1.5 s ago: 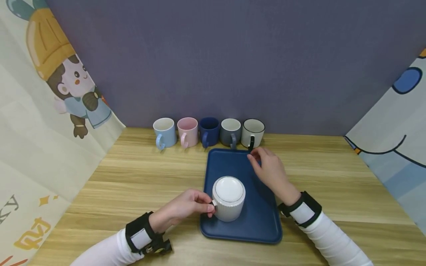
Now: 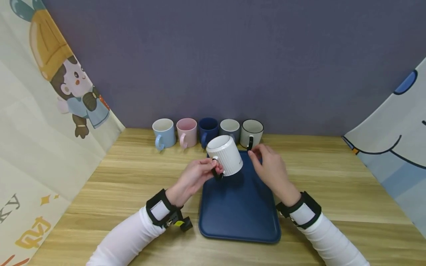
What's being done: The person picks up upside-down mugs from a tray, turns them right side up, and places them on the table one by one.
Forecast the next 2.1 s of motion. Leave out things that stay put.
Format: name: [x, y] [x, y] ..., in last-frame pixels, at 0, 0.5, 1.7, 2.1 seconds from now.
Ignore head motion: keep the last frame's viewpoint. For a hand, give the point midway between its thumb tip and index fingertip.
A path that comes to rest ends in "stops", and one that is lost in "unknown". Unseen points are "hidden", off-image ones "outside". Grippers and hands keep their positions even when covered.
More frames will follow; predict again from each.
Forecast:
white ribbed mug with black handle: [225, 155] [225, 144] [235, 127] [236, 124]
left hand: [219, 164] [220, 152] [230, 134] [232, 131]
right hand: [253, 153] [249, 155] [239, 152] [236, 148]

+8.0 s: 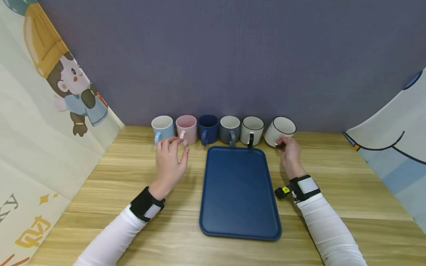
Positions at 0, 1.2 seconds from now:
left hand: [186, 145] [174, 146]

